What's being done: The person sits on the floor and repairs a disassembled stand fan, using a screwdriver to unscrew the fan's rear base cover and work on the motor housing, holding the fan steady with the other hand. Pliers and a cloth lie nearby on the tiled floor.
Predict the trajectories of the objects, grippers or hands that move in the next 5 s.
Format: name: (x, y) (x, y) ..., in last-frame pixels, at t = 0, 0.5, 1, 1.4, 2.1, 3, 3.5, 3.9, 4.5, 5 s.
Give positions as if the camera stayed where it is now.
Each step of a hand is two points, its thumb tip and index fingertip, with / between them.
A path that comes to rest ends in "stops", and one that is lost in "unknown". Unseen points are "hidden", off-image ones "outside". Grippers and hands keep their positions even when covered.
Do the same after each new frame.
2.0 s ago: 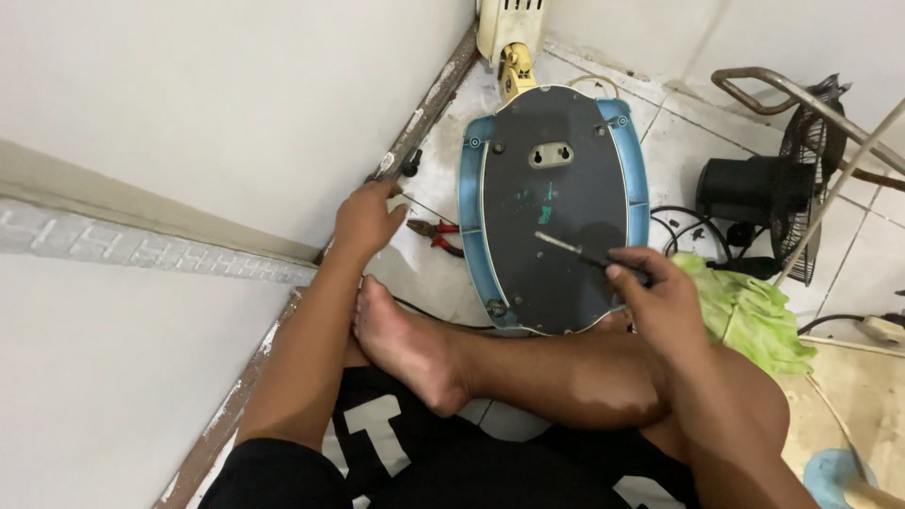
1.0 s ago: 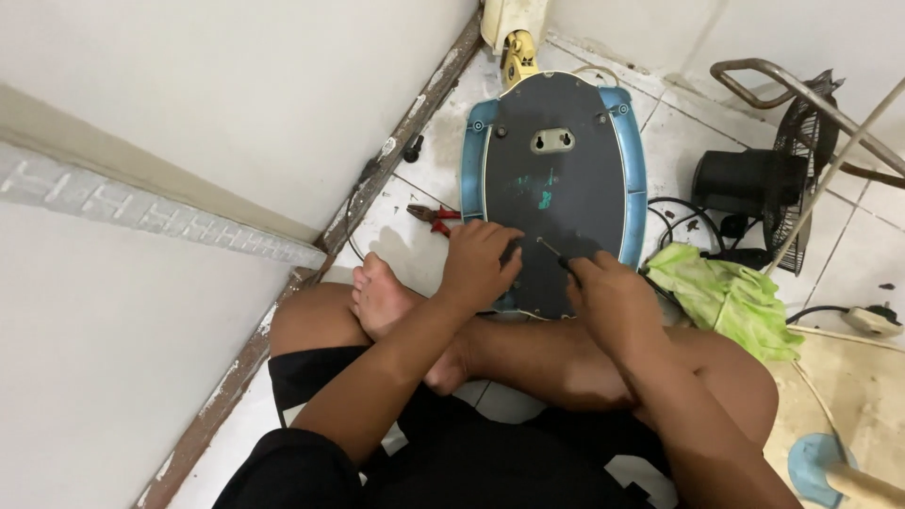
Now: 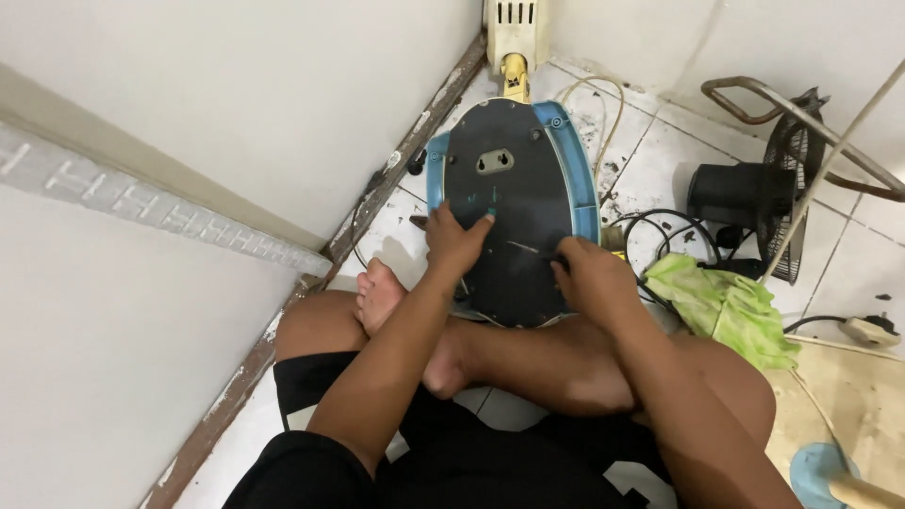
black-handled screwdriver: (553, 256) (595, 244) (579, 266) (573, 271) (575, 274) (549, 253) (545, 247) (548, 252) (563, 257) (569, 257)
fan with blue and gray base: (512, 209) (548, 206) stops
left hand: (490, 216)/(447, 202) (502, 221)/(474, 218) (493, 229)/(478, 230) (495, 230)/(477, 227) (498, 229)/(478, 223) (501, 230)/(475, 218) (504, 229)/(475, 214) stops
right hand: (557, 270)/(566, 260) (608, 257)/(613, 245) (590, 282)/(586, 263) (581, 290)/(585, 272) (581, 297)/(586, 277) (571, 264)/(580, 272) (566, 253)/(566, 253) (564, 261)/(566, 240) (569, 255)/(598, 236) (586, 266)/(586, 256)

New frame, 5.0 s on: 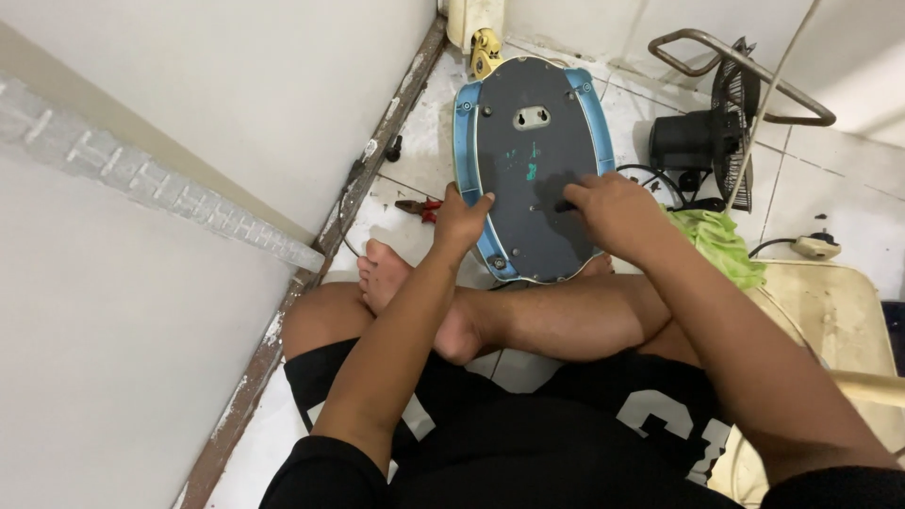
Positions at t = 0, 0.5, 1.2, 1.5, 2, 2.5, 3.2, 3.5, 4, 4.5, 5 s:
black-handled screwdriver: (563, 206) (549, 208) (551, 213) (569, 214) (557, 216) (537, 208) (570, 220) (572, 225) (559, 218) (535, 208) (541, 202)
right hand: (580, 211)/(578, 203) (572, 205)/(571, 201) (556, 219)/(561, 214) (574, 220)/(576, 216) (564, 224)/(562, 216) (555, 209)/(557, 214) (575, 231)/(576, 216) (577, 239)/(576, 222) (573, 230)/(567, 221) (562, 203)/(560, 201) (556, 204)/(557, 202)

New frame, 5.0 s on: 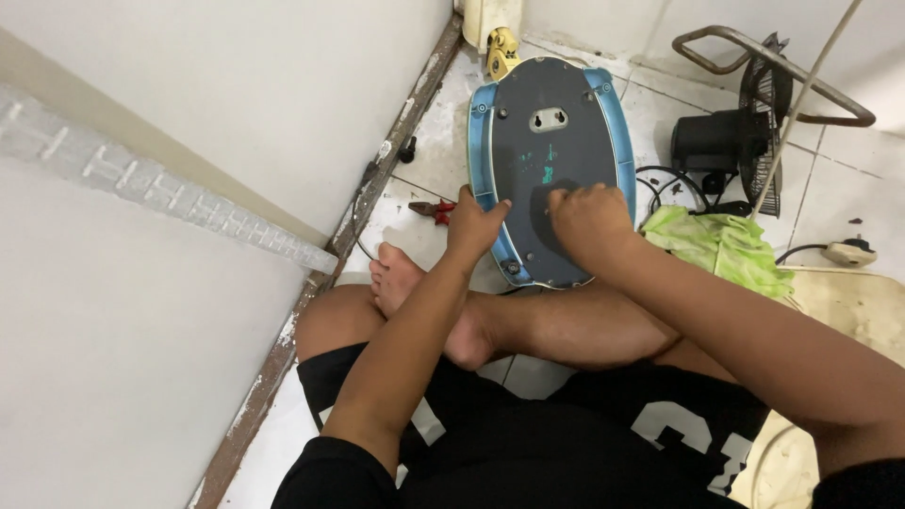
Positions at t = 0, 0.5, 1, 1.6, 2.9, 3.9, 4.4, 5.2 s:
black-handled screwdriver: (556, 206) (561, 201) (567, 195) (547, 216) (562, 214) (575, 198) (562, 188) (571, 101)
small metal screw: (547, 212) (547, 214) (544, 198) (519, 210) hidden hidden hidden hidden
left hand: (511, 203)/(474, 191) (512, 204)/(473, 192) (509, 202)/(473, 190) (510, 201)/(472, 190) (537, 217)/(538, 207) (385, 201)/(375, 192) (496, 174)/(472, 152) (511, 170)/(467, 151)
right hand: (571, 209)/(573, 206) (581, 209)/(574, 211) (586, 201)/(583, 193) (548, 223)/(553, 210) (547, 218)/(542, 213) (572, 207)/(560, 198) (564, 207)/(562, 181) (582, 115)/(581, 100)

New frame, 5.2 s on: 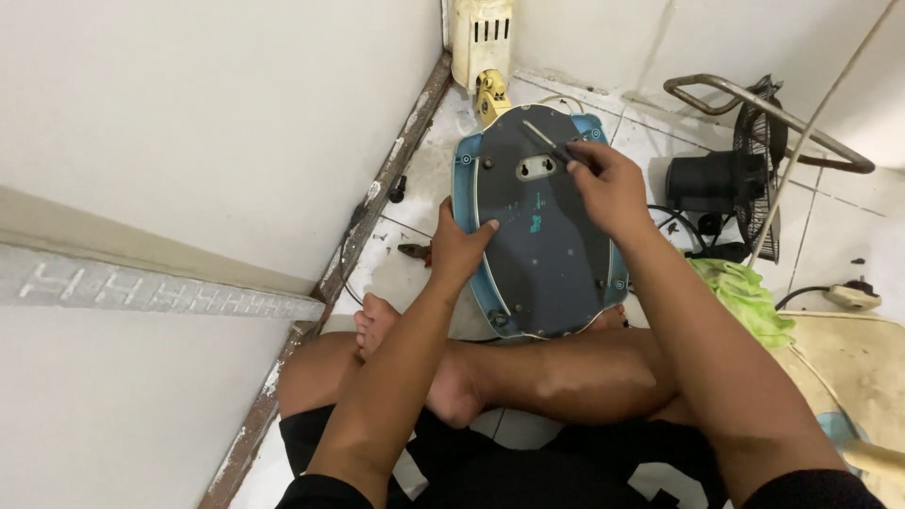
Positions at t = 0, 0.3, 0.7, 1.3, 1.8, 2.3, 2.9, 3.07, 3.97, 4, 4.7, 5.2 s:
black-handled screwdriver: (560, 151) (541, 139) (528, 128) hidden hidden (509, 118) (525, 110) (520, 106) hidden hidden hidden hidden
right hand: (571, 167)/(570, 150) (554, 150)/(554, 136) (547, 137)/(538, 126) (521, 98)/(527, 106) (536, 103)/(542, 109) (509, 100)/(520, 80) (525, 95)/(550, 83) (524, 106)/(528, 94) (520, 98)/(522, 98) (520, 101)/(522, 99) (511, 123)/(523, 126) (519, 111)/(526, 117)

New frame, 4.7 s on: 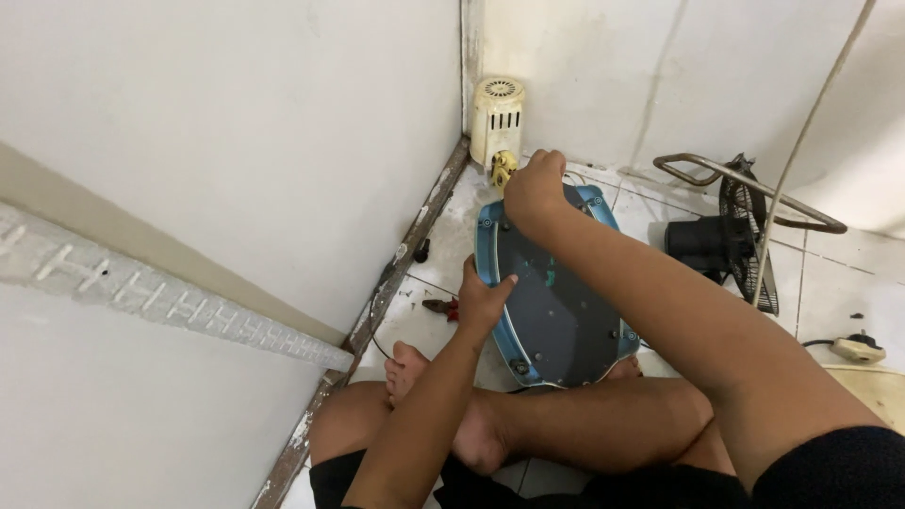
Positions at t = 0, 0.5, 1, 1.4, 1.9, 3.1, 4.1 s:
black-handled screwdriver: hidden hidden (565, 159) (523, 187) (517, 190) (568, 289) (570, 283)
left hand: (515, 274)/(478, 254) (515, 275)/(477, 253) (517, 275)/(477, 254) (516, 274)/(478, 253) (516, 273)/(478, 252) (483, 269)/(480, 259) (380, 314)/(381, 317)
right hand: (521, 190)/(531, 192) (527, 180)/(533, 185) (530, 175)/(532, 175) (516, 192)/(529, 187) (518, 195)/(524, 190) (554, 286)/(549, 279) (567, 294)/(562, 274)

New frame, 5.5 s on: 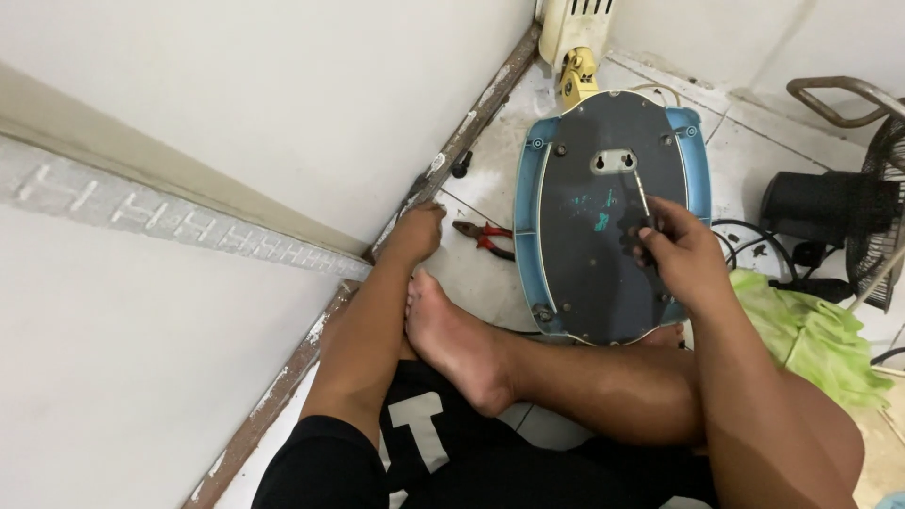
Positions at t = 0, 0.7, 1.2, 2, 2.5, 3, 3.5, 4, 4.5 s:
black-handled screwdriver: (649, 218) (700, 165) (682, 134) hidden hidden hidden hidden (661, 95) (673, 89)
left hand: (433, 226)/(441, 221) (527, 206)/(494, 173) (566, 226)/(514, 181) stops
right hand: (648, 237)/(642, 204) (706, 184)/(714, 169) (684, 143)/(692, 133) (679, 88)/(688, 98) (690, 93)/(693, 96) (679, 88)/(687, 89) (673, 94)/(674, 107) (682, 94)/(683, 64) (697, 66)/(709, 39)

